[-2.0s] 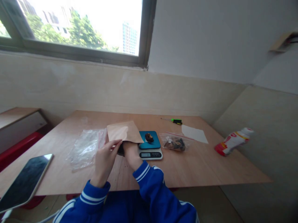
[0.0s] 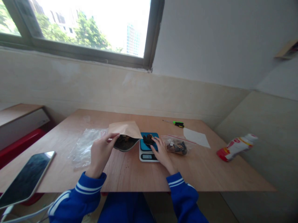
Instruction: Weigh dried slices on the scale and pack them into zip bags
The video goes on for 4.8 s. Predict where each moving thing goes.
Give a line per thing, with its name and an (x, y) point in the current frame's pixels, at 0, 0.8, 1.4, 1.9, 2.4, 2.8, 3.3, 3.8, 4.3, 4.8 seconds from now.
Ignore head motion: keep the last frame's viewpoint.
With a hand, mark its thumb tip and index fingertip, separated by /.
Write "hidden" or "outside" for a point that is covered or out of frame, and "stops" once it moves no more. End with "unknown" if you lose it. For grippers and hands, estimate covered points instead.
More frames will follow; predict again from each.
flat brown dried slice: hidden hidden hidden hidden hidden hidden (159, 135) (160, 134) (167, 145) (174, 168)
left hand: (118, 136)/(118, 136) (123, 140)/(124, 138) (119, 139)/(121, 138) (118, 136)/(118, 136) (117, 137)/(117, 136) (117, 137)/(118, 137) (118, 138)/(118, 137) (118, 138)/(118, 137) (115, 147)/(117, 147) (99, 157)/(98, 153)
right hand: (152, 145)/(152, 139) (125, 145)/(121, 139) (127, 145)/(124, 143) (158, 144)/(158, 139) (159, 144)/(156, 140) (165, 140)/(161, 135) (160, 133)/(158, 132) (161, 133)/(159, 132) (171, 143)/(167, 140) (176, 165)/(173, 163)

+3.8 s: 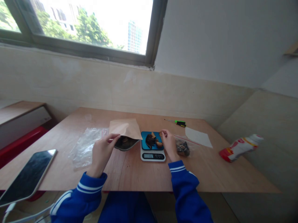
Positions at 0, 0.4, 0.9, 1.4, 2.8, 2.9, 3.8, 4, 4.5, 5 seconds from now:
clear zip bag with red seal: hidden hidden hidden hidden (147, 147) (147, 147) (142, 144) (143, 143) (145, 145) (139, 148)
orange-brown dried slice: (159, 144) (159, 144) (159, 144) (159, 144) (159, 144) (159, 144) (159, 144) (159, 143) (158, 131) hidden
flat brown dried slice: (162, 134) (169, 144) (176, 168) hidden (178, 167) stops
left hand: (119, 137)/(119, 136) (116, 146)/(118, 146) (100, 156)/(100, 151) unknown
right hand: (163, 132)/(161, 131) (173, 143)/(169, 140) (178, 165)/(174, 163) (169, 166)/(163, 163) (157, 159)/(151, 157) (156, 160)/(151, 158) (159, 143)/(156, 142) (158, 145)/(157, 139) (162, 133)/(160, 128) (148, 144)/(148, 136)

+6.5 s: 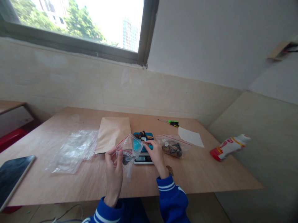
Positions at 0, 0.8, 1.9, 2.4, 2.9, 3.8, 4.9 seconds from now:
clear zip bag with red seal: (129, 154) (130, 155) (129, 159) (129, 158) (130, 158) (141, 159) (149, 177)
clump of brown dried slices: (142, 135) (140, 135) (133, 141) hidden hidden hidden hidden
small thin dried slice: (149, 138) hidden hidden (148, 137) (142, 133) hidden hidden
left hand: (121, 152)/(118, 149) (121, 153)/(118, 150) (120, 154)/(118, 152) (119, 154)/(117, 152) (120, 154)/(119, 152) (119, 151)/(133, 149) (127, 160)/(126, 160)
right hand: (145, 143)/(145, 143) (144, 135)/(143, 130) (135, 145)/(132, 135) (148, 138)/(147, 134) (145, 136)/(144, 132) (155, 148)/(154, 149) (178, 161)/(169, 163)

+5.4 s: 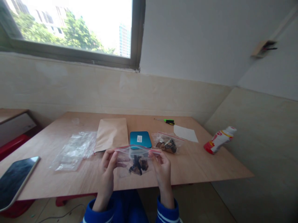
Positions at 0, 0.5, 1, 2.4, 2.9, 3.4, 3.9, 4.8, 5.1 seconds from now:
clear zip bag with red seal: (135, 162) (140, 163) (137, 158) (130, 163) (130, 165) (131, 166) (130, 166) (127, 159) (127, 159)
left hand: (118, 152)/(119, 152) (127, 156)/(126, 157) (127, 154)/(125, 155) (126, 160)/(128, 158) (126, 159)/(125, 156) (128, 159)/(128, 158) (127, 160)/(126, 160) (125, 151)/(126, 152) (123, 149)/(125, 151)
right hand: (149, 152)/(149, 152) (155, 153)/(155, 157) (150, 152)/(152, 147) (134, 157)/(133, 158) (132, 156)/(131, 159) (137, 155)/(135, 159) (134, 156)/(132, 161) (131, 150)/(129, 154) (131, 148)/(128, 154)

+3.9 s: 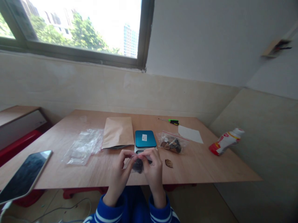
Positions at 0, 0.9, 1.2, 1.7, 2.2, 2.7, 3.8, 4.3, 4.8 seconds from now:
clear zip bag with red seal: (138, 163) (135, 156) (135, 157) (134, 154) (132, 152) (133, 154) (134, 154) (136, 156) (133, 157)
left hand: (134, 157)/(134, 157) (132, 148)/(134, 149) (130, 146)/(132, 148) (129, 141)/(129, 142) (133, 142)/(132, 144) (132, 142)/(132, 144) (133, 143)/(133, 145) (135, 144)/(133, 147) (134, 144)/(132, 148)
right hand: (141, 154)/(139, 158) (139, 147)/(136, 151) (139, 146)/(136, 151) (139, 142)/(137, 148) (135, 144)/(134, 144) (139, 143)/(137, 149) (141, 146)/(138, 148) (142, 145)/(139, 150) (137, 147)/(136, 152)

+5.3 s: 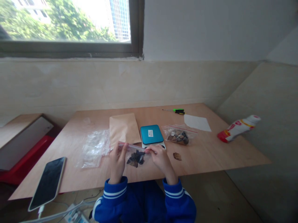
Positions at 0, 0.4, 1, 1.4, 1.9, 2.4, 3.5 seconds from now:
clear zip bag with red seal: (135, 157) (130, 155) (128, 152) (162, 142) (184, 145) stops
left hand: (127, 144)/(126, 149) (117, 142)/(121, 150) (109, 142)/(116, 143) (125, 141)/(132, 137) (119, 145)/(119, 142) (119, 147)/(119, 140) (117, 135)/(117, 133)
right hand: (148, 149)/(144, 153) (145, 151)/(142, 154) (135, 162)/(137, 150) (174, 146)/(176, 145) (193, 149)/(199, 149) (176, 159)/(173, 156) (146, 136)/(139, 135)

